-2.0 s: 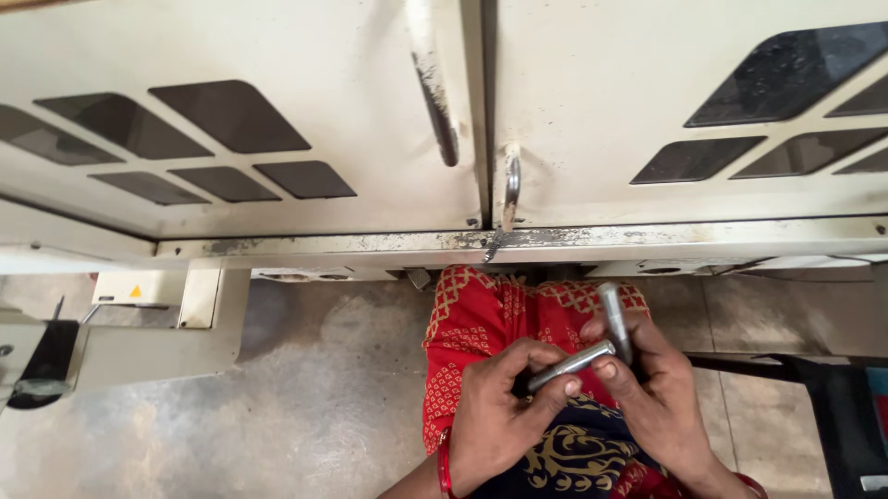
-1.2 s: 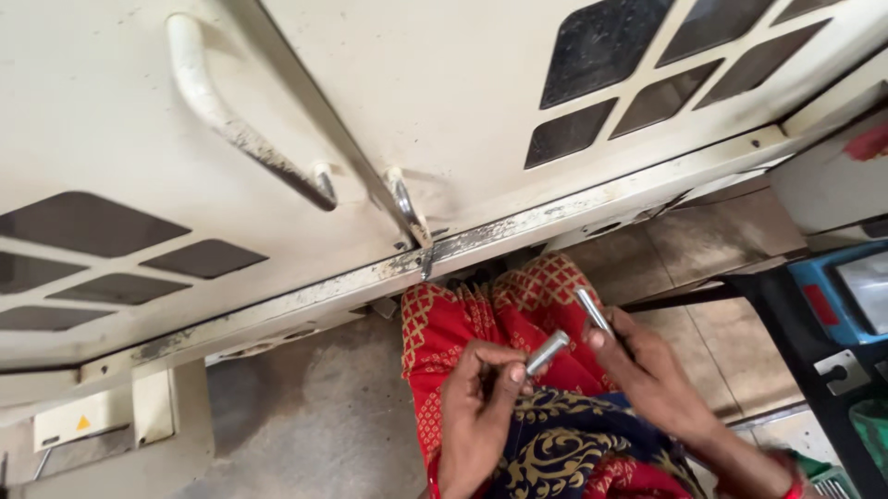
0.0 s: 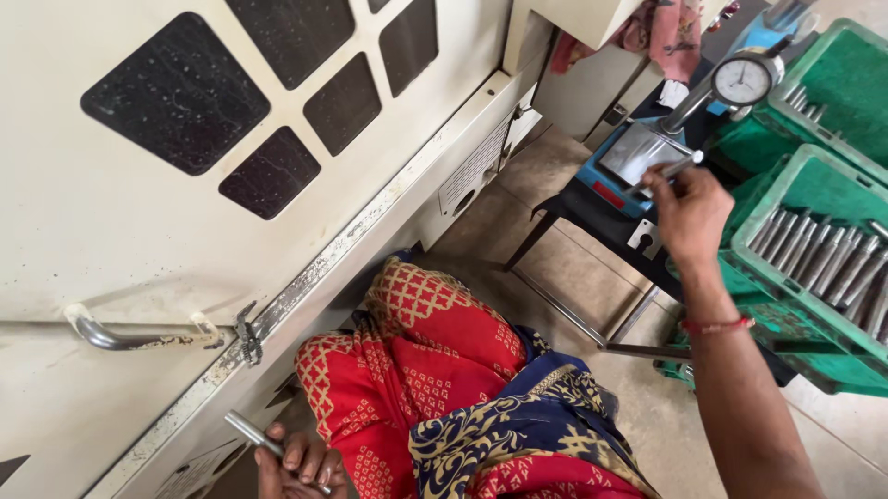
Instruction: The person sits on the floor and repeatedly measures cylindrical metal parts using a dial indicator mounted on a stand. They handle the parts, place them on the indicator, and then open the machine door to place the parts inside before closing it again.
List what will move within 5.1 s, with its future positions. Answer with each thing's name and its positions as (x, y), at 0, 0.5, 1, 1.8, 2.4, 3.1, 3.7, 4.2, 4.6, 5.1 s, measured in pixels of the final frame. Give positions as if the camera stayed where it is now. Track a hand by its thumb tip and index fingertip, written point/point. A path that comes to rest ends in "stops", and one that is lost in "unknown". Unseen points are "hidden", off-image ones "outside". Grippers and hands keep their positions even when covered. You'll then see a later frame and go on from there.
cylindrical steel pin: (271, 446) (269, 444) (240, 443) (210, 408) (214, 406) (218, 407) (226, 414) (313, 362) (356, 341) (598, 157)
cylindrical steel pin: (672, 171) (652, 160) (652, 159) (629, 149) (643, 135) (647, 128) (645, 134) (525, 187) (362, 331) (332, 375)
left hand: (257, 454)/(277, 433) (256, 452)/(275, 430) (227, 445)/(246, 421) (198, 411)/(217, 391) (199, 407)/(214, 380) (205, 410)/(225, 385) (213, 417)/(233, 392) (306, 363)/(317, 339) (342, 329)/(364, 311) (319, 359)/(333, 348)
right hand: (652, 178)/(657, 172) (633, 168)/(648, 162) (618, 173)/(631, 173) (599, 162)/(613, 161) (614, 148)/(632, 148) (616, 141)/(632, 138) (612, 146)/(636, 140) (499, 215)/(512, 223) (374, 343)/(371, 323) (570, 171)/(575, 162)

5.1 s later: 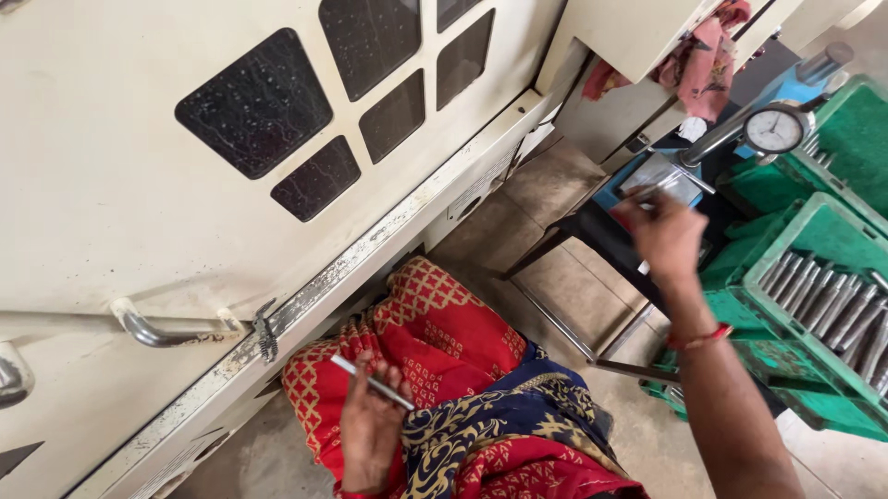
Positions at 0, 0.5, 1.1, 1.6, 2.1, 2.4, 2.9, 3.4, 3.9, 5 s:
cylindrical steel pin: (658, 194) (687, 187) (686, 192) (694, 179) (700, 168) (699, 165) (698, 160) (687, 175) (637, 222) (684, 179)
cylindrical steel pin: (372, 383) (361, 386) (352, 387) (349, 389) (351, 389) (351, 386) (354, 385) (352, 390) (354, 385) (346, 386)
left hand: (359, 365)/(373, 354) (347, 376)/(357, 359) (335, 377)/(348, 359) (332, 377)/(343, 360) (334, 378)/(345, 361) (334, 375)/(345, 357) (337, 374)/(348, 357) (334, 379)/(346, 362) (337, 374)/(349, 357) (328, 377)/(340, 361)
right hand: (628, 204)/(633, 195) (659, 196)/(671, 193) (653, 201)/(667, 200) (662, 190)/(674, 190) (666, 180)/(679, 180) (664, 176)/(679, 176) (661, 172)/(677, 172) (671, 173)/(683, 172) (635, 223)/(645, 210) (655, 189)/(664, 189)

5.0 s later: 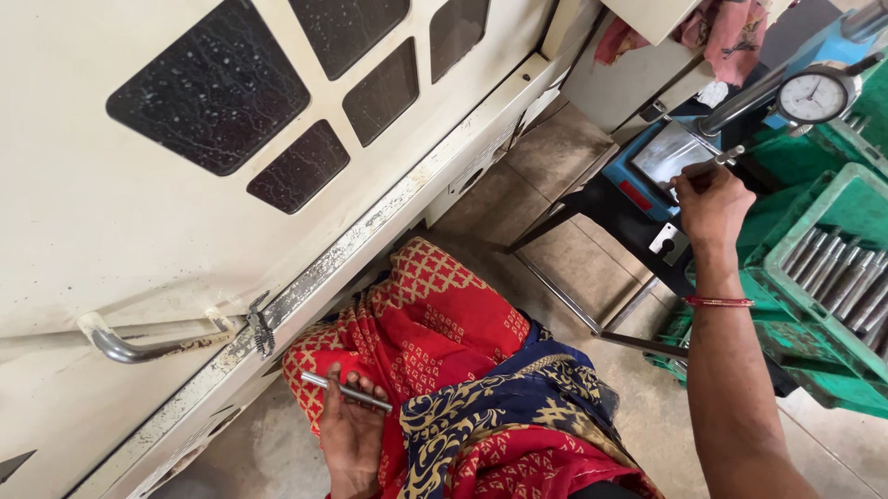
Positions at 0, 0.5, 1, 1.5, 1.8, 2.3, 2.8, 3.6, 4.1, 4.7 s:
cylindrical steel pin: (709, 165) (707, 162) (719, 145) (723, 138) (723, 136) (593, 192) (385, 365) (629, 252) (659, 240) (518, 305)
cylindrical steel pin: (346, 391) (342, 391) (344, 386) (343, 383) (344, 380) (358, 370) (379, 367) (618, 252) (651, 241) (505, 311)
flat metal gauge plate with keyhole slot: (667, 244) (667, 244) (667, 244) (667, 244) (667, 244) (667, 244) (667, 244) (667, 244) (670, 236) (484, 309)
left hand: (327, 383)/(339, 365) (325, 381)/(336, 364) (326, 377)/(338, 360) (326, 375)/(337, 358) (326, 368)/(339, 352) (342, 357)/(358, 339) (363, 354)/(388, 336) (409, 341)/(434, 328) (394, 343)/(417, 333) (423, 334)/(462, 336)
right hand: (676, 176)/(686, 176) (672, 174)/(683, 173) (685, 159)/(693, 157) (688, 152)/(696, 151) (684, 154)/(700, 149) (577, 202)/(583, 201) (399, 366)/(373, 356) (608, 270)/(613, 259) (644, 248)/(672, 245) (509, 324)/(512, 312)

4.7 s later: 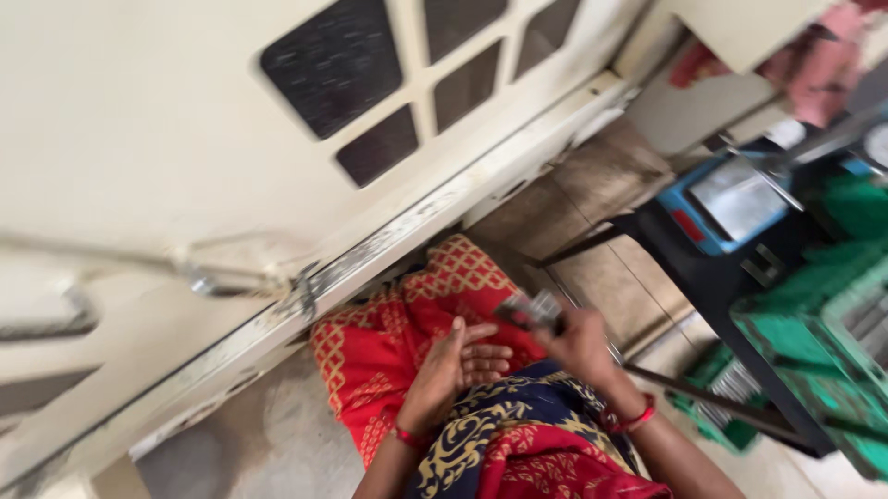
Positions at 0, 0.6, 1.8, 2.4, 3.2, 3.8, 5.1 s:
cylindrical steel pin: (551, 310) (425, 338) (422, 356) (420, 363) (412, 366) (395, 353) (403, 340)
cylindrical steel pin: (537, 315) (405, 354) (412, 383) (394, 385) (396, 391) (395, 368) (380, 359)
flat metal gauge plate with keyhole slot: (515, 310) (382, 364) (390, 369) (396, 388) (393, 376) (391, 384) (398, 365)
left hand: (456, 320)/(492, 330) (360, 353)/(375, 341) (384, 351)/(405, 359) (381, 351)/(399, 359) (378, 349)/(397, 360) (378, 352)/(401, 359) (372, 334)/(398, 340)
right hand: (539, 327)/(543, 316) (426, 360)/(425, 358) (408, 408)/(417, 380) (429, 384)/(412, 345) (406, 421)/(425, 394) (408, 387)/(389, 345) (410, 369)/(398, 345)

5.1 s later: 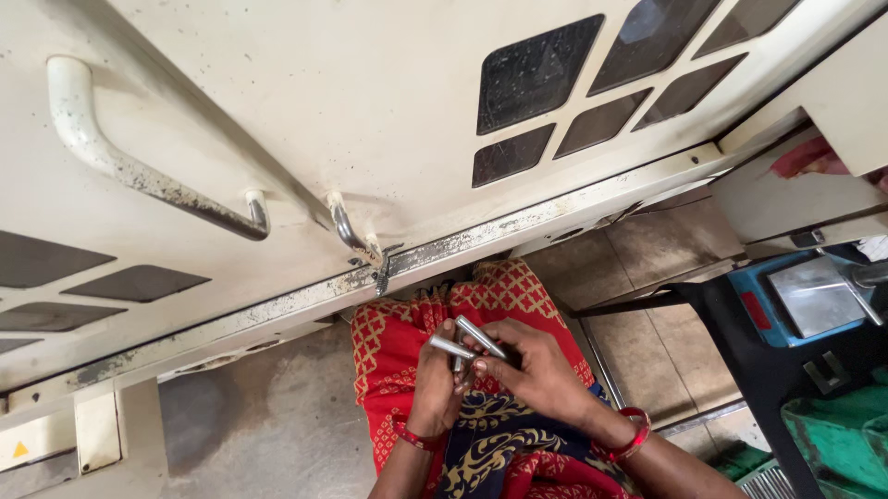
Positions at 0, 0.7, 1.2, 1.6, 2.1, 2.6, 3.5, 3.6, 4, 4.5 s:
cylindrical steel pin: (480, 337) (517, 349) (773, 327) (697, 309) (554, 321) (539, 327) (549, 341) stops
cylindrical steel pin: (455, 348) (506, 373) (765, 319) (689, 301) (541, 323) (519, 325) (526, 340) (528, 342) stops
flat metal gauge plate with keyhole slot: (459, 360) (449, 354) (411, 350) (449, 371) (519, 430) (496, 440) (502, 451) (503, 456) (506, 464) hidden
left hand: (443, 325)/(465, 338) (436, 325)/(453, 337) (400, 331)/(415, 336) (448, 329)/(457, 349) (546, 384)/(534, 389) (523, 389)/(519, 403) (523, 401)/(502, 409) (525, 405)/(504, 415) (529, 410)/(513, 418) (522, 397)/(501, 402)
right hand: (482, 365)/(474, 340) (483, 371)/(504, 356) (742, 322)/(743, 315) (690, 300)/(680, 291) (549, 321)/(524, 320) (534, 334)/(510, 312) (542, 341)/(533, 318) (546, 343)/(534, 318) (533, 358)/(531, 316) (538, 350)/(533, 316)

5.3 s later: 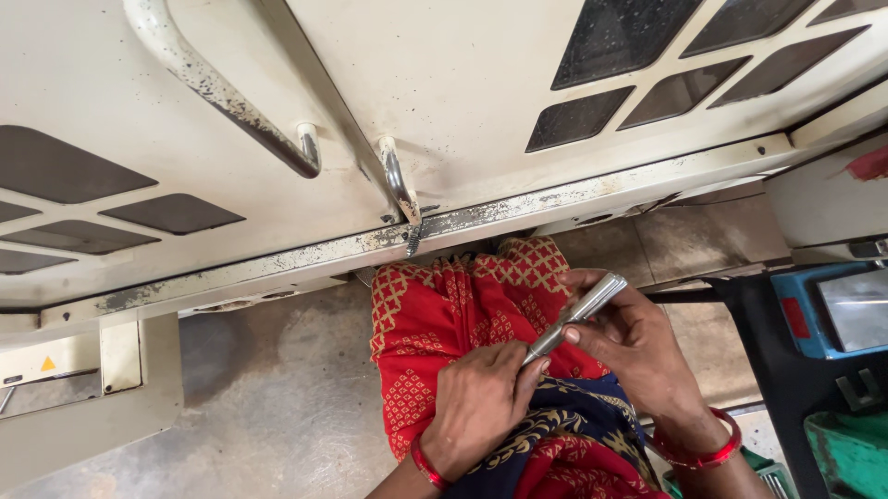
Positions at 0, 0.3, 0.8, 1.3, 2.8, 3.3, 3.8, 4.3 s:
cylindrical steel pin: (590, 308) (583, 319) (582, 314) (588, 313) (585, 328) (577, 345) (559, 313) (536, 367)
cylindrical steel pin: (569, 317) (565, 317) (564, 313) (570, 319) (561, 328) (569, 343) (535, 310) (523, 355)
flat metal gauge plate with keyhole slot: hidden hidden hidden hidden (515, 436) (513, 437) (511, 437) (499, 428)
left hand: (541, 362)/(519, 362) (536, 363)/(517, 360) (537, 361)/(517, 362) (543, 364)/(523, 365) (546, 387)/(526, 394) (547, 391)/(522, 392) (538, 384)/(536, 381) (537, 387)/(540, 356)
right hand: (570, 331)/(568, 283) (595, 301)/(570, 279) (589, 308)/(570, 283) (575, 321)/(570, 291) (578, 330)/(574, 309) (617, 291)/(602, 280) (525, 350)/(502, 344) (523, 391)/(516, 377)

